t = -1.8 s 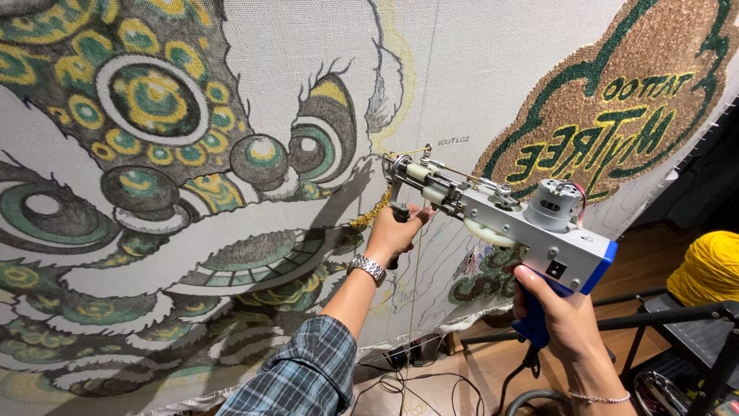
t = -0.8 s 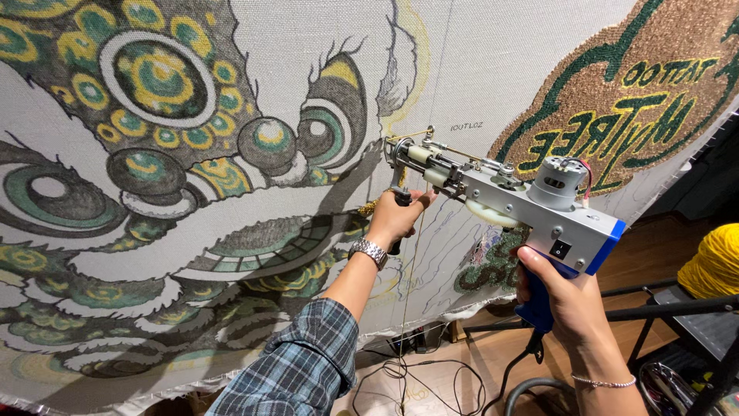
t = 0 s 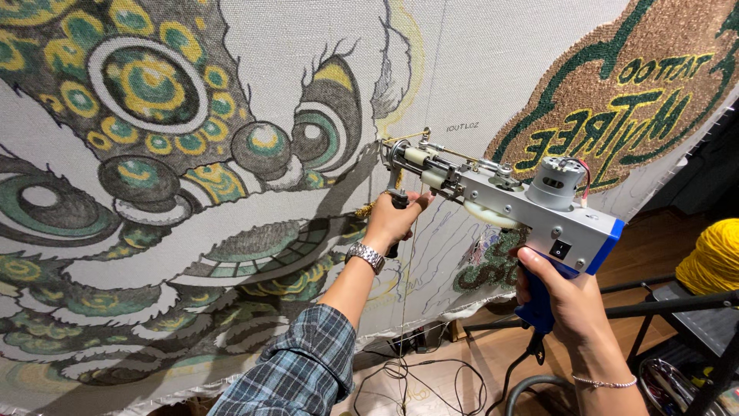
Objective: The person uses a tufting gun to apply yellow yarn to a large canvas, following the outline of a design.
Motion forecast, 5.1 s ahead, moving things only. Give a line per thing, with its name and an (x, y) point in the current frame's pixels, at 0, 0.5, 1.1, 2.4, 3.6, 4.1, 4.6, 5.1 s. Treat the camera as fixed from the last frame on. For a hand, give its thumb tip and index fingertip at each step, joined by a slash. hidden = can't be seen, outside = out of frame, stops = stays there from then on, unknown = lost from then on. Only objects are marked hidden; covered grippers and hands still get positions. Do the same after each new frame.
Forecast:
silver and blue tufting gun: (515, 206) (515, 207) (509, 201) (462, 196) (462, 193) (445, 185) stops
left hand: (431, 197)/(420, 203) (430, 198)/(421, 204) (428, 193)/(419, 201) (395, 169)/(379, 188) (388, 163)/(372, 172) (386, 160)/(382, 168) (385, 158)/(385, 163) (387, 158)/(388, 160)
right hand: (525, 253)/(525, 257) (524, 254)/(523, 256) (520, 246)/(521, 248) (443, 232)/(447, 243) (441, 225)/(438, 237) (436, 233)/(449, 221) (458, 236)/(466, 210) (454, 231)/(468, 218)

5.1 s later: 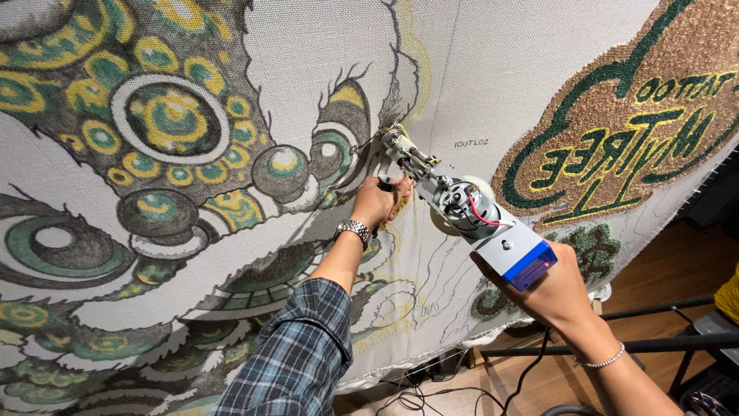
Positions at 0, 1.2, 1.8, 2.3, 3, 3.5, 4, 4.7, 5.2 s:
silver and blue tufting gun: (464, 213) (489, 217) (533, 230) (579, 246) (538, 246) (528, 238) (500, 226) (491, 223) (483, 218)
left hand: (402, 188)/(403, 189) (410, 182)/(398, 198) (445, 214)/(443, 213) (466, 230)/(466, 233) (442, 246)/(439, 247) (443, 233)/(435, 238) (420, 213)/(416, 218) (413, 205)/(408, 215) (405, 201)/(397, 218)
right hand: (485, 270)/(499, 255) (478, 262)/(484, 269) (545, 286)/(541, 282) (599, 305)/(569, 288) (557, 302)/(543, 296) (545, 293)/(536, 290) (504, 274)/(509, 279) (493, 270)/(489, 280) (490, 262)/(475, 277)

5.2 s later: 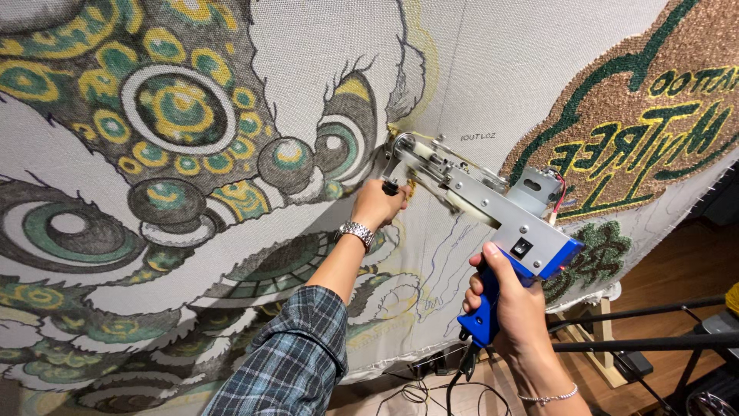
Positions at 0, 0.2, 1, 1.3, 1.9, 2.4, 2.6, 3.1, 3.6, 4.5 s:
silver and blue tufting gun: (487, 206) (490, 205) (478, 208) (477, 201) (474, 197) (483, 194) (486, 194) (491, 195) (546, 212) (551, 238)
left hand: (410, 188)/(402, 205) (410, 188)/(403, 202) (418, 176)/(412, 192) (420, 174)/(416, 186) (420, 171)/(417, 184) (420, 167)/(418, 180) (418, 167)/(417, 175) (418, 166)/(418, 174) (450, 197)/(450, 192) (455, 231)/(456, 234)
right hand: (491, 247)/(476, 262) (492, 246)/(475, 260) (477, 258)/(492, 241) (482, 257)/(490, 236) (484, 251)/(493, 224) (485, 248)/(497, 226) (486, 248)/(496, 237) (486, 244)/(491, 253) (559, 264)/(545, 258) (569, 290)/(550, 283)

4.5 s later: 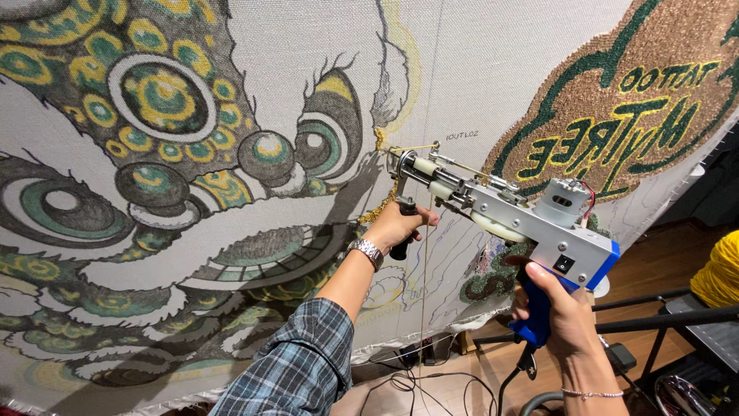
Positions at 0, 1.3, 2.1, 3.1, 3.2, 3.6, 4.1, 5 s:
silver and blue tufting gun: (518, 222) (466, 198) (481, 197) (519, 224) (518, 224) (518, 220) (496, 208) (471, 196)
left hand: (432, 217)/(434, 220) (407, 184)/(404, 190) (417, 180)/(413, 183) (439, 213)/(438, 222) (438, 215)/(437, 222) (438, 217)/(436, 220) (428, 205)/(424, 211) (409, 175)/(403, 185)
right hand: (531, 269)/(515, 264) (462, 241)/(468, 249) (478, 240)/(476, 245) (534, 272)/(513, 264) (531, 272)/(512, 265) (530, 266)/(514, 261) (500, 255)/(501, 257) (462, 236)/(463, 241)

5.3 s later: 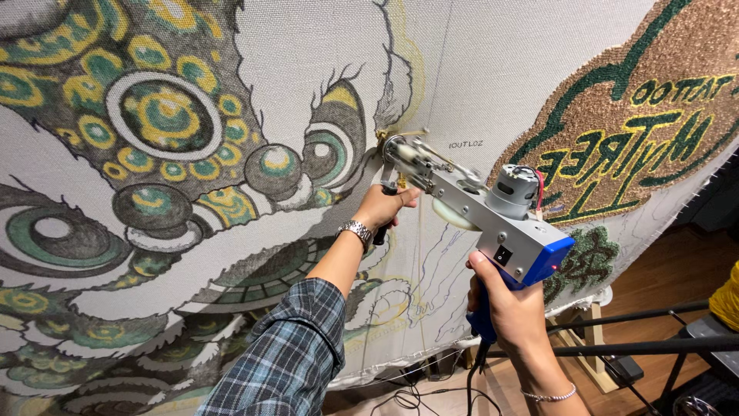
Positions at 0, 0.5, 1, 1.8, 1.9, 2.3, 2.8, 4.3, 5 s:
silver and blue tufting gun: (479, 213) (464, 212) (471, 210) (564, 231) (568, 235) (540, 242) (528, 235) stops
left hand: (416, 192)/(413, 198) (416, 187)/(416, 194) (418, 184)/(413, 194) (454, 223)/(463, 222) (457, 229)/(464, 228) (449, 246)/(450, 246) (442, 241)/(439, 244) (440, 238)/(444, 240) (439, 242)/(445, 241)
right hand: (475, 258)/(477, 266) (465, 265)/(484, 226) (473, 265)/(482, 251) (583, 289)/(555, 275) (588, 292)/(557, 277) (562, 297)/(545, 284) (547, 289)/(529, 284) (550, 286)/(532, 278) (552, 288)/(527, 280)

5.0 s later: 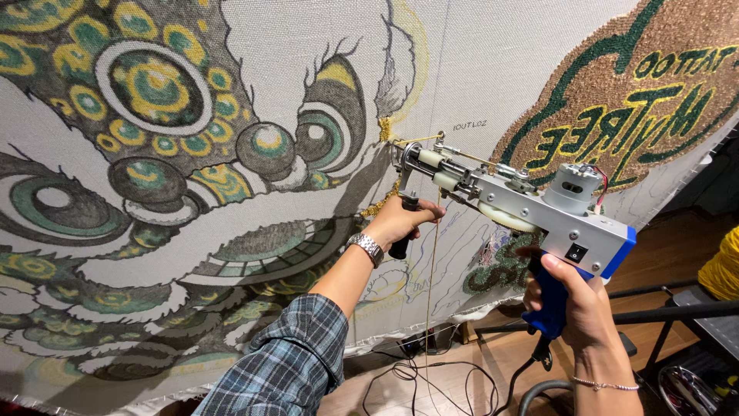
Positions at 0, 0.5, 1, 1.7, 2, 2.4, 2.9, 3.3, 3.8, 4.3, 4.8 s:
silver and blue tufting gun: (527, 210) (528, 209) (531, 212) (527, 206) (519, 201) (490, 198) (459, 190) (456, 190) (455, 190) (458, 188) (462, 187)
left hand: (435, 215)/(441, 215) (435, 214)/(441, 214) (437, 217)/(443, 216) (437, 212)/(441, 211) (436, 205)/(433, 207) (415, 194)/(401, 207) (389, 177)/(377, 193) (385, 176)/(372, 191) (381, 172)/(369, 183) (383, 169)/(370, 186) (390, 168)/(380, 176)
right hand: (546, 259)/(522, 252) (548, 259)/(524, 252) (554, 262)/(532, 253) (549, 256)/(523, 252) (539, 250)/(515, 247) (489, 242)/(494, 244) (452, 242)/(462, 231) (453, 235)/(457, 242) (447, 235)/(452, 244) (450, 236)/(455, 243) (455, 236)/(461, 246)

